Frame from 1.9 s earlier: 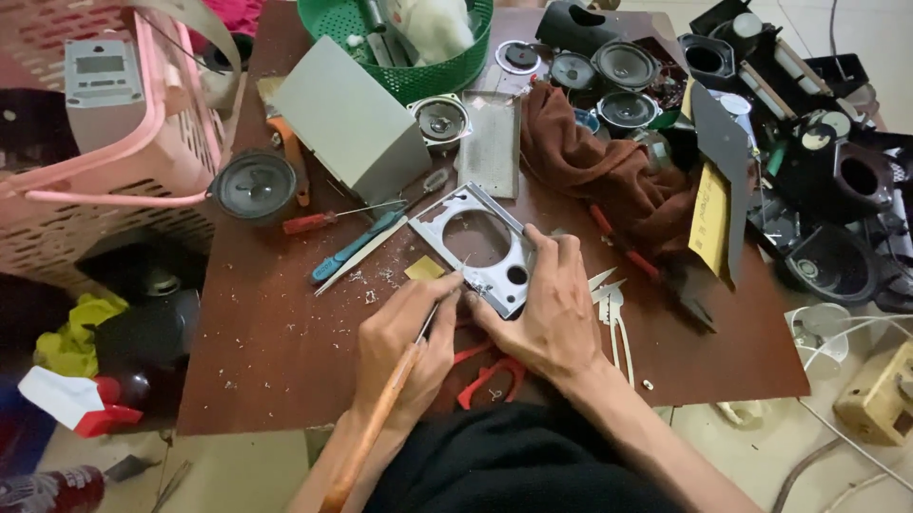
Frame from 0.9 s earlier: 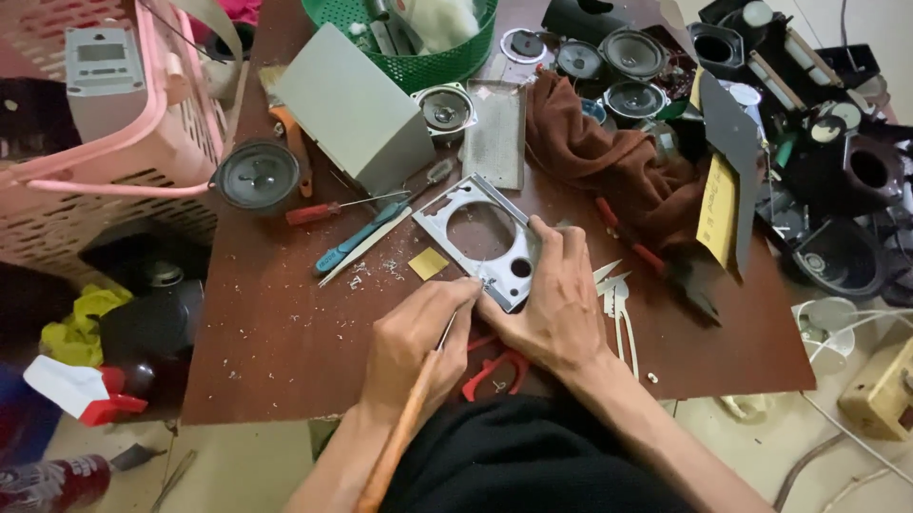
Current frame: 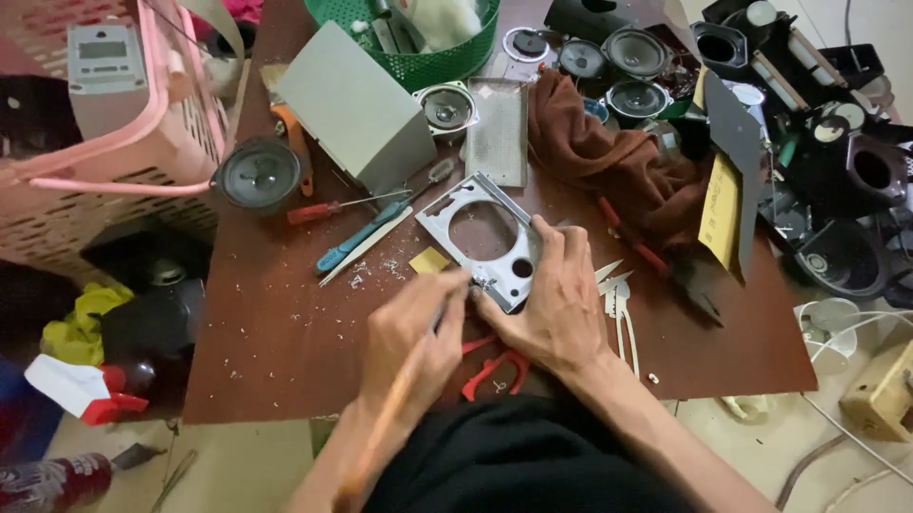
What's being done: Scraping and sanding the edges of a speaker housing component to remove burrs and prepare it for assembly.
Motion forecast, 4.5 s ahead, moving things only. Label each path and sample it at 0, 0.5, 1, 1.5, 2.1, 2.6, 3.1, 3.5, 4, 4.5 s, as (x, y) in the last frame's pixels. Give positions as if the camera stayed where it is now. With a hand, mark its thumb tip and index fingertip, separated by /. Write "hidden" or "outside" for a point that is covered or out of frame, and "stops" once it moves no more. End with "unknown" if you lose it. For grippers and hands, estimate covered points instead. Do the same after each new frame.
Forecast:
silver speaker faceplate with round cutouts: (482, 241) (482, 243) (483, 241) (505, 234) (506, 231) (522, 210) (524, 215) (518, 216) stops
wooden-handled knife: (408, 368) (423, 373) (376, 345) (288, 255) (296, 247) stops
blue toothbrush: (384, 218) (384, 218) (384, 218) (384, 218) (384, 218) (384, 218) (397, 218) (481, 302) (449, 301) (402, 258)
left hand: (461, 289)/(473, 278) (471, 297)/(487, 293) (449, 273)/(458, 260) (352, 218)/(358, 234) (360, 219)/(386, 232) (429, 274)/(429, 263) (385, 239)/(374, 228) (451, 336)/(467, 307) (429, 341)/(435, 291) (385, 298)/(386, 256)
right hand: (479, 293)/(540, 217) (480, 297)/(537, 218) (481, 295)/(539, 217) (486, 292)/(555, 209) (490, 290)/(569, 207) (528, 285)/(590, 186) (517, 281)/(595, 182) (511, 277)/(596, 183) (515, 285)/(582, 176) (521, 287)/(580, 177)

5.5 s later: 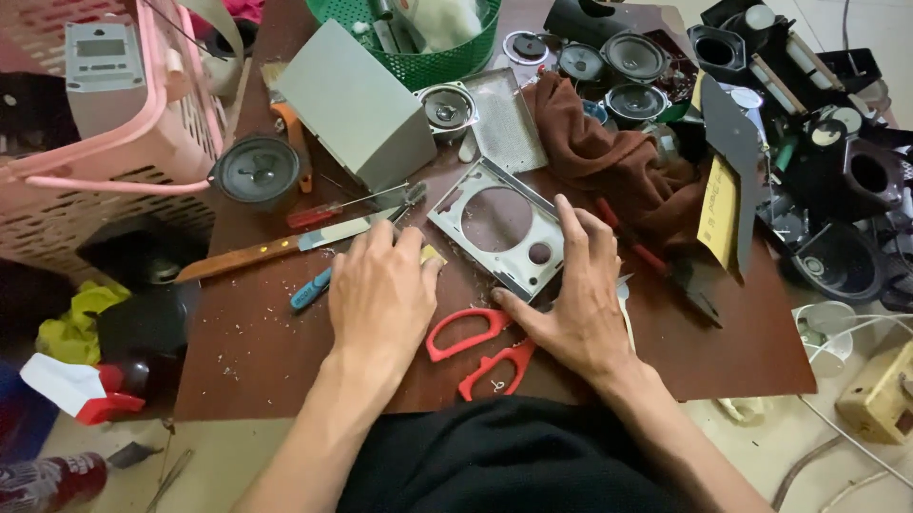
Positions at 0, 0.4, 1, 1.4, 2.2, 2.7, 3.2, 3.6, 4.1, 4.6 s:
silver speaker faceplate with round cutouts: (499, 228) (494, 233) (485, 238) stops
small yellow sandpaper square: (432, 258) (426, 269) (479, 281) (469, 272) (462, 266) (458, 261) (452, 259) (436, 247) (476, 279) (441, 249)
left hand: (429, 260)/(414, 253) (404, 277)/(402, 259) (475, 266)/(472, 270) (459, 255)/(455, 259) (457, 246)/(450, 253) (447, 245)/(445, 250) (440, 239)/(440, 248) (427, 236)/(422, 241) (469, 261)/(461, 263) (428, 237)/(426, 243)
right hand: (500, 296)/(562, 200) (501, 299)/(555, 201) (494, 293)/(550, 210) stops

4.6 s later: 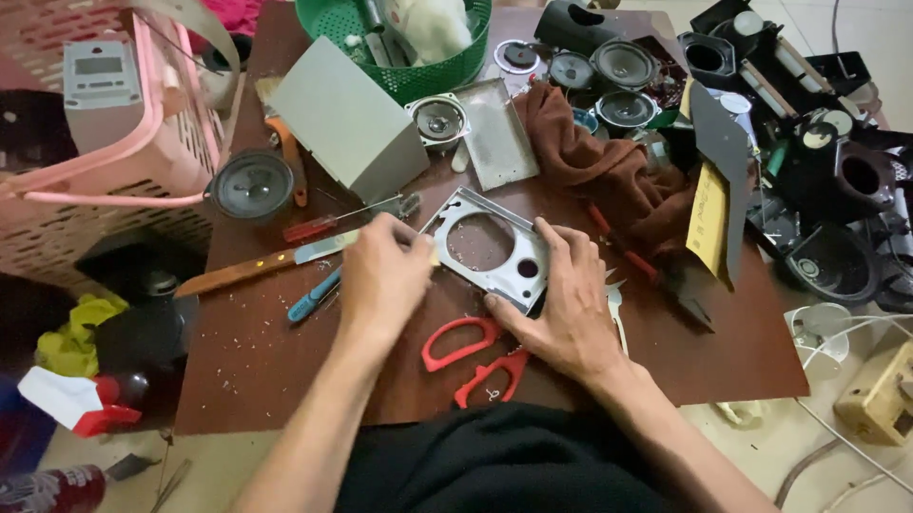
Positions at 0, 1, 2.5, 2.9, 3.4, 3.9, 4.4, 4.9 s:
small yellow sandpaper square: (434, 256) (400, 239) (415, 242) (420, 249) (425, 250) (442, 263) (436, 259) (464, 269)
left hand: (423, 244)/(421, 250) (391, 251)/(400, 232) (417, 256)/(419, 250) (431, 268)/(431, 262) (427, 265)/(425, 267) (441, 272)/(443, 272) (436, 273)/(437, 271) (469, 290)/(474, 287)

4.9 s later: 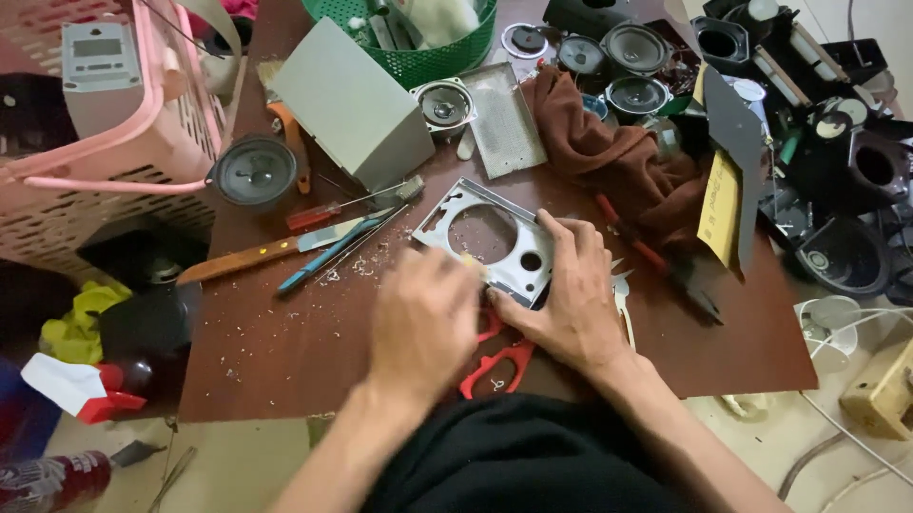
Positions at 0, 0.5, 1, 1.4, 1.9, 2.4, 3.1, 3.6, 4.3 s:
silver speaker faceplate with round cutouts: (485, 242) (487, 243) (494, 226) (493, 225) (487, 229) (487, 228) (489, 226) (481, 224) (479, 225)
small yellow sandpaper square: (469, 262) (427, 236) (416, 215) (421, 219) (487, 263) (456, 238) (453, 235) (462, 242) (460, 245)
left hand: (474, 284)/(479, 280) (431, 252)/(431, 252) (418, 230)/(418, 215) (423, 232)/(425, 221) (489, 280)/(492, 272) (451, 253)/(455, 246) (456, 247)/(459, 239) (469, 263)/(474, 258) (464, 268)/(471, 253)
right hand: (493, 297)/(541, 212) (494, 299)/(542, 208) (525, 255)/(531, 221) (498, 273)/(547, 206) (495, 287)/(546, 201) (486, 284)/(544, 201) (487, 282)/(544, 198) (487, 292)/(523, 216) (479, 291)/(522, 219)

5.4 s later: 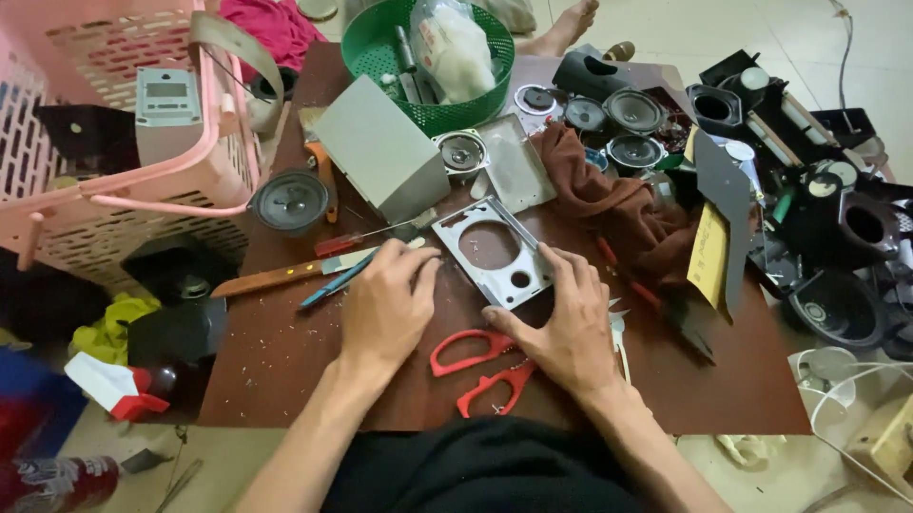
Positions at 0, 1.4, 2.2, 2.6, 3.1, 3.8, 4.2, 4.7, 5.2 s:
wooden-handled knife: (318, 266) (320, 272) (375, 310) (313, 283) (374, 289) (356, 279) (360, 309) (387, 335) (388, 341)
small yellow sandpaper square: (425, 248) (383, 277) stops
left hand: (433, 265)/(438, 260) (321, 273)/(325, 265) (391, 311)/(406, 308) (309, 282)/(325, 279) (370, 292)/(386, 286) (406, 275)/(431, 285) (434, 272)/(446, 263) (454, 293)/(463, 281) (450, 298)/(463, 291)
right hand: (486, 316)/(541, 244) (481, 342)/(490, 279) (475, 315)/(496, 318) (422, 327)/(440, 318) (448, 254)/(435, 282) (467, 253)/(441, 278) (499, 272)/(499, 261) (471, 315)/(493, 269) (470, 313)/(489, 271)

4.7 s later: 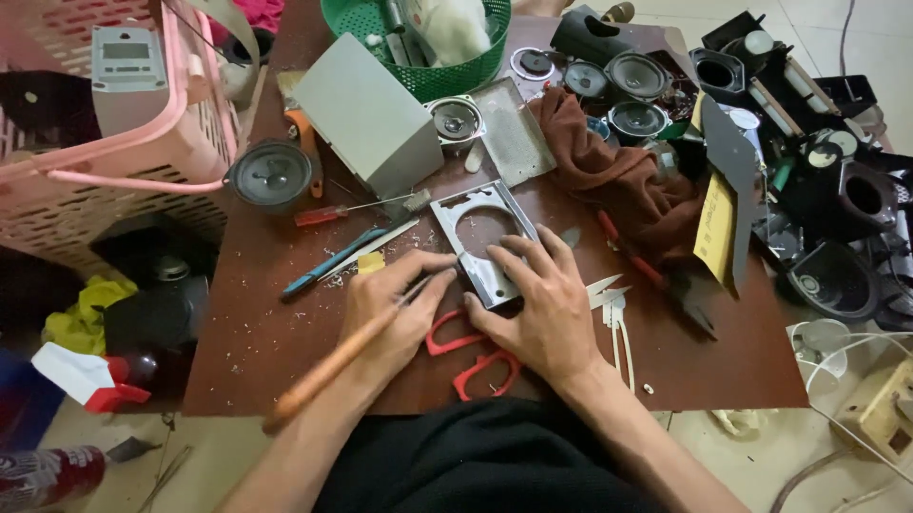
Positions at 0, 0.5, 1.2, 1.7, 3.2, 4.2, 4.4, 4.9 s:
wooden-handled knife: (377, 326) (378, 334) (389, 343) (389, 340) (395, 344) (404, 350) (408, 371) (353, 287)
left hand: (448, 277)/(458, 265) (445, 284)/(458, 276) (457, 289)/(471, 280) (455, 282)/(466, 277) (458, 280)/(473, 279) (459, 281)/(476, 281) (468, 299)/(483, 298) (461, 284)/(459, 276)
right hand: (466, 300)/(489, 250) (466, 298)/(485, 253) (471, 297)/(488, 254) (471, 298)/(486, 257) (469, 300)/(484, 257) (469, 302)/(483, 257) (472, 300)/(483, 256) (479, 288)/(477, 272)

